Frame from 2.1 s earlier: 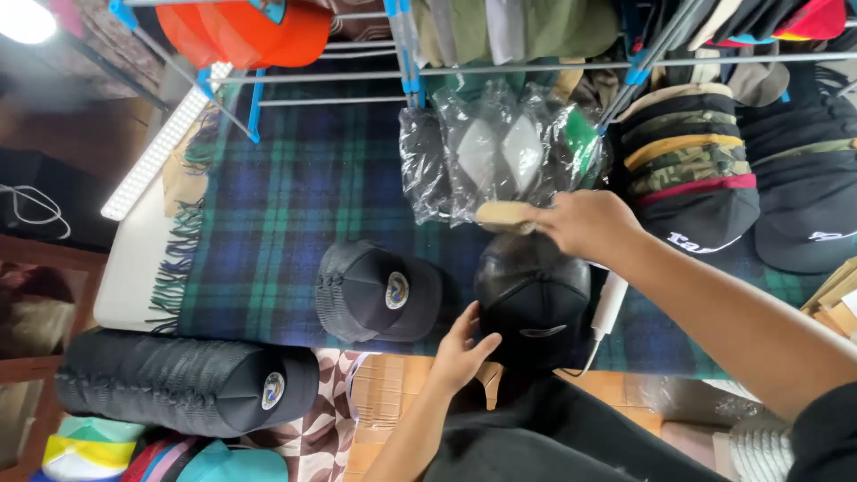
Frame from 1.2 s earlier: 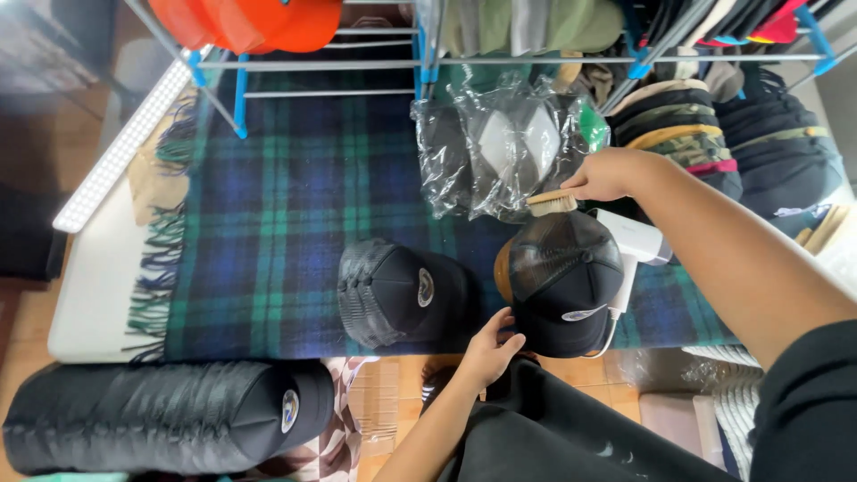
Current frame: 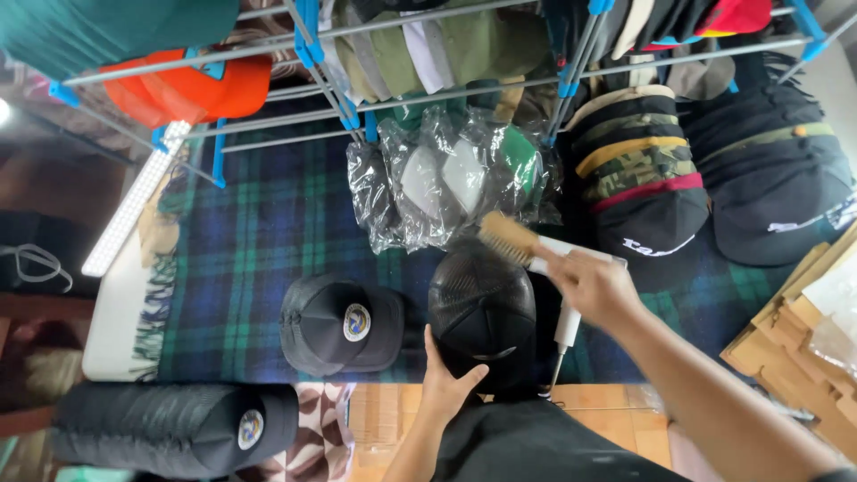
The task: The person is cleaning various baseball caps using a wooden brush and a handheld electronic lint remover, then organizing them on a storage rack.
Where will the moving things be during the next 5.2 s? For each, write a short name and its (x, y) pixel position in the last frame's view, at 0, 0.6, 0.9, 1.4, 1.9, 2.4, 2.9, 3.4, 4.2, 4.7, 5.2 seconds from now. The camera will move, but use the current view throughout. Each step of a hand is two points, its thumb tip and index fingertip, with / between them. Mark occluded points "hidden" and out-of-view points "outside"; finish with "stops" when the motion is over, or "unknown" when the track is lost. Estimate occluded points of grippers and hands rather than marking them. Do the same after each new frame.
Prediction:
wooden brush: (522, 242) (492, 261) (500, 288) (560, 330) (550, 315) (549, 306) (548, 321) (504, 361) (519, 252) (536, 383) (517, 424)
black mesh cap with oval logo: (482, 311) (479, 312) (481, 314) (495, 312) (498, 317) (490, 325) (495, 328) (501, 324) (488, 324) (498, 324) (504, 336)
left hand: (483, 368)/(424, 325) (502, 361)/(422, 327) (504, 362)/(429, 332) (445, 304)/(437, 281) (506, 292)/(503, 263) (500, 295)/(494, 265) (504, 296)/(496, 265) (462, 284)/(465, 245) (428, 277)/(446, 248) (489, 332)/(497, 294) (507, 328)/(527, 295)
right hand: (552, 272)/(541, 253) (519, 282)/(504, 266) (532, 307)/(510, 285) (580, 371)/(576, 344) (554, 353)/(560, 328) (535, 332)/(552, 315) (530, 348)/(549, 330) (509, 402)/(510, 375) (536, 282)/(529, 255) (535, 415)/(545, 386) (505, 458)/(520, 433)

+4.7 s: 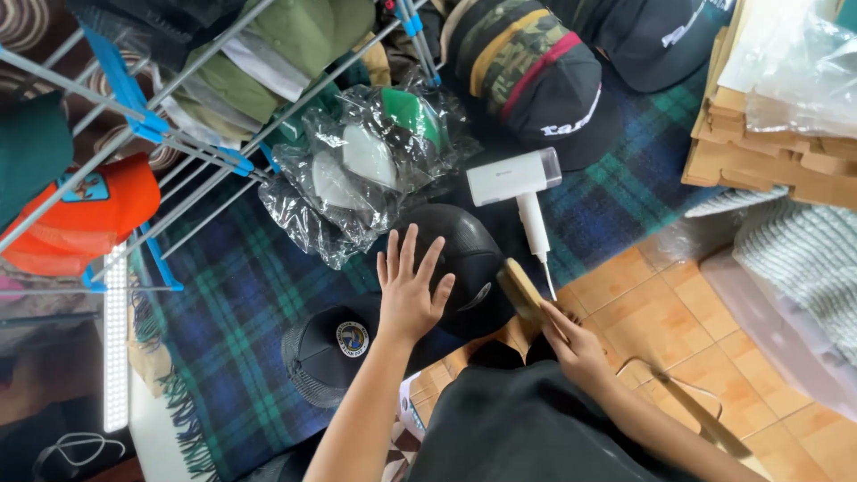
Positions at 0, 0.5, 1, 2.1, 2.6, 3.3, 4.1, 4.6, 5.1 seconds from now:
wooden brush: (529, 297) (539, 342) (509, 272) (550, 332) (546, 261) (508, 264) (484, 197) (536, 246) (524, 346)
black mesh cap with oval logo: (458, 265) (470, 273) (459, 273) (463, 280) (465, 277) (467, 255) stops
left hand: (453, 276)/(442, 240) (467, 264)/(470, 225) (453, 256)/(467, 226) (451, 261)/(462, 230) (449, 265)/(460, 222) (429, 242)/(426, 216) (437, 241)/(426, 214) stops
right hand: (543, 325)/(538, 295) (544, 377)/(546, 348) (498, 313)/(516, 282) (538, 361)/(553, 331) (529, 306)/(550, 274) (503, 310)/(511, 279) (505, 224)/(492, 199) (540, 283)/(545, 256) (535, 386)/(533, 352)

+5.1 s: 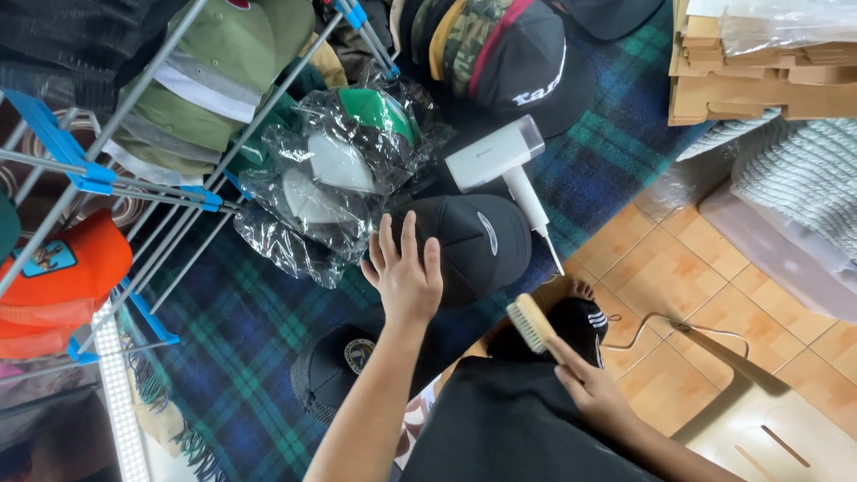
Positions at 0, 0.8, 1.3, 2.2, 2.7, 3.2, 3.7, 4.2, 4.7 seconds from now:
wooden brush: (540, 332) (483, 278) (527, 278) (507, 205) (453, 202) (400, 292) (363, 267) (411, 200) (380, 276)
black mesh cap with oval logo: (463, 246) (465, 246) (464, 250) (452, 245) (447, 270) (439, 266) (440, 263) (442, 260) (434, 256)
left hand: (432, 243)/(412, 215) (451, 247)/(451, 206) (451, 247)/(446, 209) (443, 246)/(413, 223) (429, 268)/(404, 230) (409, 328)/(378, 294) (366, 303)/(346, 276) (397, 229)/(409, 202) (379, 297)/(371, 282)
right hand: (559, 371)/(550, 336) (498, 319)/(492, 292) (538, 321)/(536, 287) (513, 238)/(516, 210) (488, 241)/(474, 216) (429, 259)/(404, 230) (418, 263)/(408, 216) (420, 268)/(450, 199) (423, 264)/(425, 212)

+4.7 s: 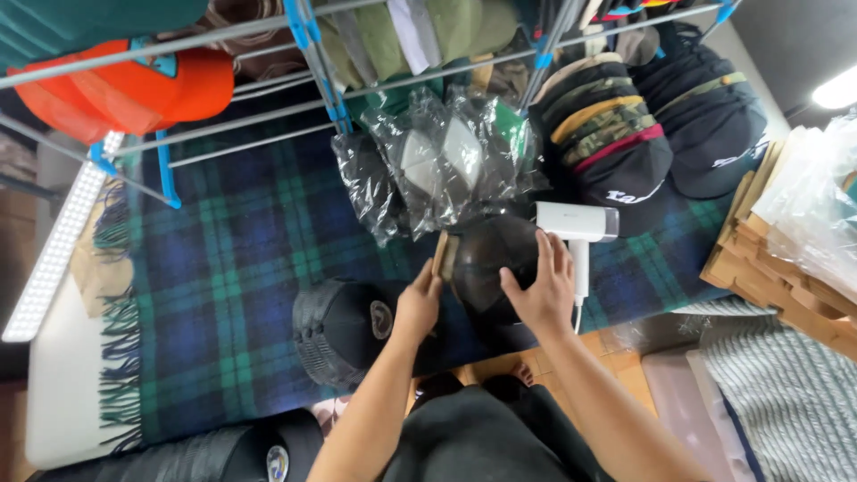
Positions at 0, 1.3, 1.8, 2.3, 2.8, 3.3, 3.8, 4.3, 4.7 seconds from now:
wooden brush: (441, 261) (663, 288) (636, 265) (632, 262) stops
white handheld steamer-style lint remover: (577, 230) (577, 230) (571, 233) (674, 233) (606, 240) (585, 232) (601, 221) (612, 252) (607, 252)
black mesh cap with oval logo: (497, 272) (502, 282) (502, 282) (502, 282) (504, 286) (512, 284) (509, 278) stops
left hand: (438, 278)/(431, 262) (662, 306)/(655, 309) (580, 291)/(559, 282) (704, 308)/(646, 286) (510, 250)/(501, 237) stops
right hand: (504, 272)/(541, 231) (649, 293)/(636, 299) (640, 267)/(648, 255) (644, 264)/(625, 252) (615, 278)/(622, 277) (600, 267)/(607, 265) (606, 253)/(618, 268) (609, 271)/(601, 282) (606, 269)/(599, 283)

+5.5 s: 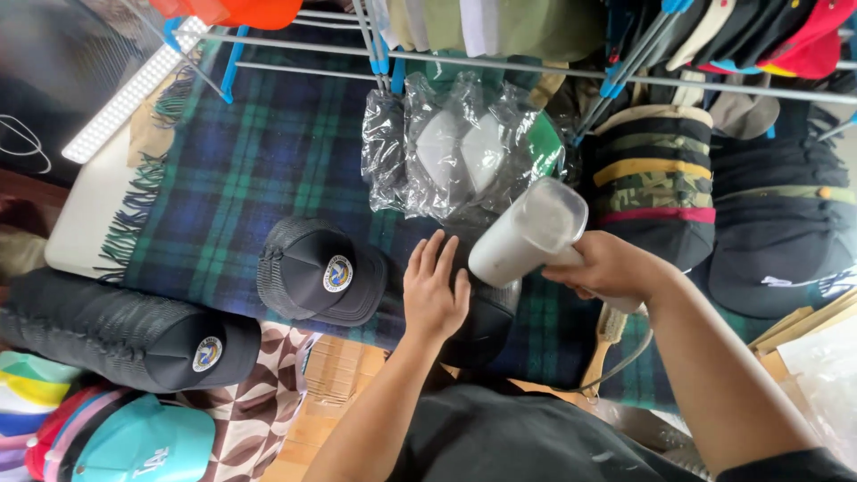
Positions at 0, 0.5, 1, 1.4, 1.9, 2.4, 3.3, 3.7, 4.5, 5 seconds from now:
white handheld steamer-style lint remover: (533, 238) (547, 203) (576, 258) (552, 233) (463, 215) (394, 207) (358, 297) (386, 202) (548, 232) (584, 313)
black mesh cap with oval logo: (477, 305) (478, 293) (476, 295) (473, 295) (486, 297) (485, 294) (490, 310) (479, 297) (476, 299) (465, 292)
left hand: (461, 271)/(455, 241) (457, 272)/(444, 240) (459, 274)/(447, 240) (428, 282)/(417, 253) (443, 347)/(428, 319) (436, 349)/(428, 322) (434, 353)/(435, 332) (430, 347)/(433, 328) (431, 330)/(425, 316) (437, 339)/(434, 338)
right hand: (545, 276)/(557, 278) (555, 219)/(555, 230) (585, 272)/(577, 286) (555, 270)/(571, 281) (473, 255)/(503, 262) (403, 228)/(437, 216) (371, 302)/(392, 282) (394, 211)/(432, 207) (547, 270)/(566, 292) (573, 343)/(580, 373)

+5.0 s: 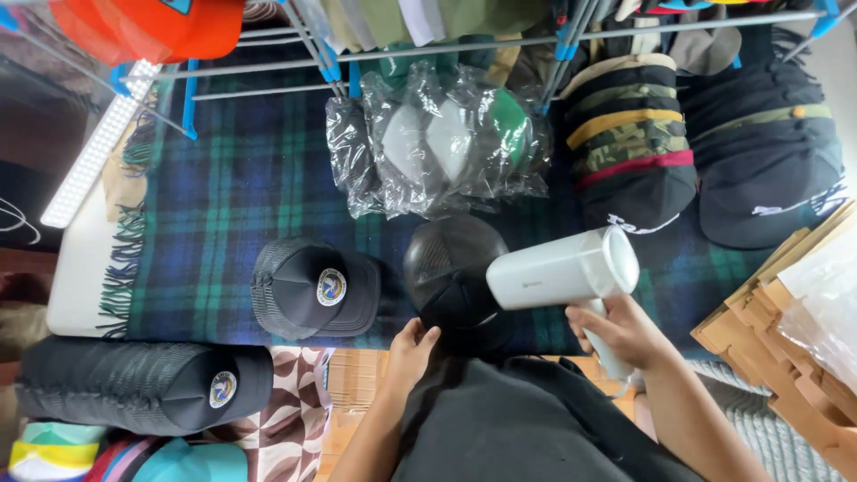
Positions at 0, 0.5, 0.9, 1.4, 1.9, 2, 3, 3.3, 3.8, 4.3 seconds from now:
white handheld steamer-style lint remover: (566, 277) (529, 292) (529, 294) (527, 307) (506, 302) (504, 299) (505, 275) (493, 225) (524, 215) (524, 223)
black mesh cap with oval logo: (455, 278) (447, 271) (458, 272) (466, 273) (454, 272) (452, 272) (448, 268) (460, 277) (464, 275) (479, 281)
left hand: (436, 329)/(433, 329) (485, 329)/(479, 342) (483, 335)/(491, 337) (456, 250)/(465, 229) (452, 248)/(459, 229) (452, 248)/(459, 229) (447, 245)/(454, 227) (446, 245)/(449, 226) (450, 247)/(453, 224) (457, 248)/(461, 228)
right hand: (560, 309)/(572, 336) (543, 334)/(564, 315) (545, 338)/(565, 323) (508, 344)/(525, 354) (479, 332)/(492, 358) (479, 323)/(488, 344) (482, 312)/(501, 329) (477, 261)/(495, 272) (513, 246)/(534, 245) (518, 262)/(538, 261)

